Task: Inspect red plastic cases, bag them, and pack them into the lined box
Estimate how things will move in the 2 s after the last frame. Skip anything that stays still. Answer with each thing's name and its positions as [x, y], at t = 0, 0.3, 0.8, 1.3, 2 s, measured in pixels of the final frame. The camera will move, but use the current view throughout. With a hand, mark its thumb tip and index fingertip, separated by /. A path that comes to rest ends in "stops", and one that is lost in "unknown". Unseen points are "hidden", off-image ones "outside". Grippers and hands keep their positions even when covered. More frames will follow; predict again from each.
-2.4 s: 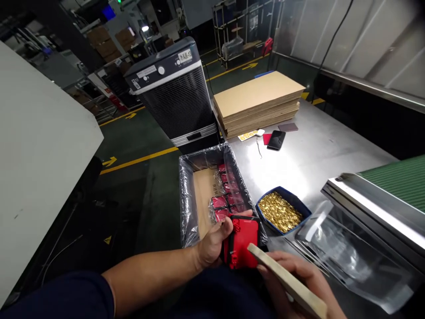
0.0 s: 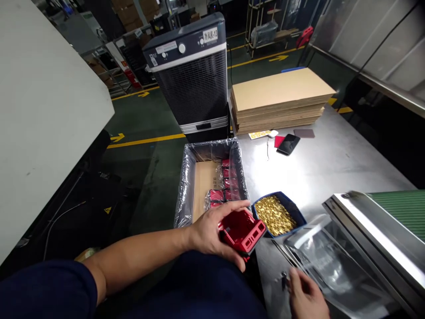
red and black plastic case: [242, 232] [252, 242] [251, 245] [248, 246] [237, 241]
metal nail clipper: [285, 281] hidden hidden hidden [276, 274]
left hand: [243, 271]/[249, 204] [249, 283]/[260, 202] [241, 286]/[261, 209] [238, 302]/[260, 210] [239, 289]/[253, 219]

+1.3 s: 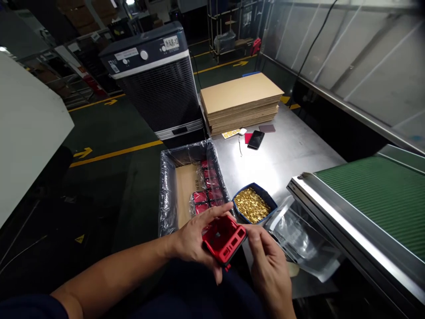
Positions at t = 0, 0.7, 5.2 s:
red and black plastic case: [224, 240] [215, 237] [214, 252]
metal nail clipper: hidden [260, 258] [270, 233]
left hand: [218, 295]/[229, 204] [220, 283]/[228, 213] [219, 294]/[234, 227]
right hand: [247, 234]/[240, 228] [259, 258]/[263, 260] [271, 238]/[279, 227]

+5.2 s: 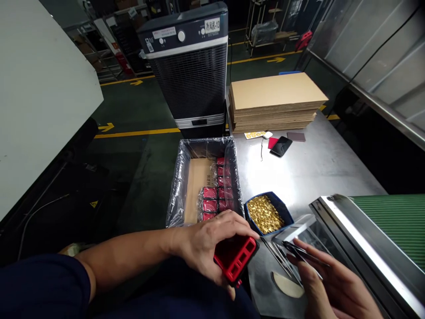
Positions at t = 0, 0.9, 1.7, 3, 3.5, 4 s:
red and black plastic case: [236, 257] [217, 270] [216, 273] [213, 260] [215, 259] [218, 265]
metal nail clipper: [302, 254] [255, 274] [255, 273] hidden [224, 244] [227, 247]
left hand: [236, 300]/[263, 238] [209, 235]/[240, 242] [211, 235]/[244, 249] [215, 214]/[233, 236] [209, 210]/[234, 233] [216, 208]/[238, 238]
right hand: [302, 260]/[308, 248] [254, 274]/[259, 273] [250, 271]/[255, 274] unknown

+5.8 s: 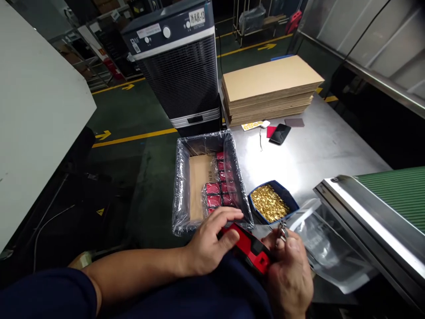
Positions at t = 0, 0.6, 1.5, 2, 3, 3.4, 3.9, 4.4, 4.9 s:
red and black plastic case: [247, 248] [249, 256] [245, 246] [248, 238] [236, 241] [235, 239] [239, 234] [239, 242] [232, 244]
metal nail clipper: [282, 233] [269, 233] [270, 254] [272, 254] [277, 253] stops
left hand: [240, 231]/[244, 216] [268, 295]/[254, 247] [250, 272]/[240, 229] [237, 251]/[237, 219] [230, 280]/[244, 220] [233, 274]/[245, 222] [241, 261]/[249, 213] [240, 235]/[242, 219] [235, 213]/[234, 222]
right hand: [291, 238]/[276, 236] [277, 231]/[264, 235] [265, 249]/[273, 245] [272, 245]/[257, 229] [246, 249]/[245, 231] [251, 232]/[243, 230] [254, 242]/[245, 227] [234, 259]/[246, 231] [234, 258]/[236, 236]

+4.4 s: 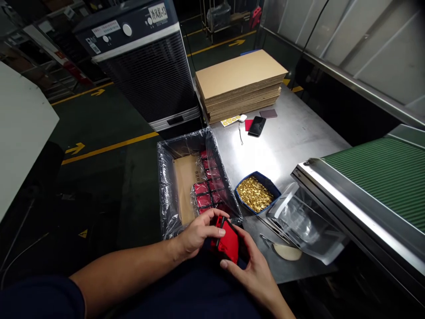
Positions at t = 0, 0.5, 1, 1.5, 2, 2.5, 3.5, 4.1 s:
red and black plastic case: [226, 240] [219, 244] [226, 250] [229, 262] [225, 249] [224, 242] [215, 248] [221, 248]
left hand: [225, 235]/[227, 217] [219, 212]/[220, 221] [233, 249]/[233, 226] [232, 251]/[236, 245] [225, 213]/[231, 225] [230, 226]/[228, 217] [219, 217]/[219, 224] [230, 248]/[227, 221]
right hand: [224, 259]/[233, 228] [223, 259]/[224, 234] [227, 263]/[226, 248] [225, 262]/[222, 252] [229, 261]/[224, 251] [227, 254]/[224, 246] [218, 269]/[220, 243] [221, 266]/[221, 250]

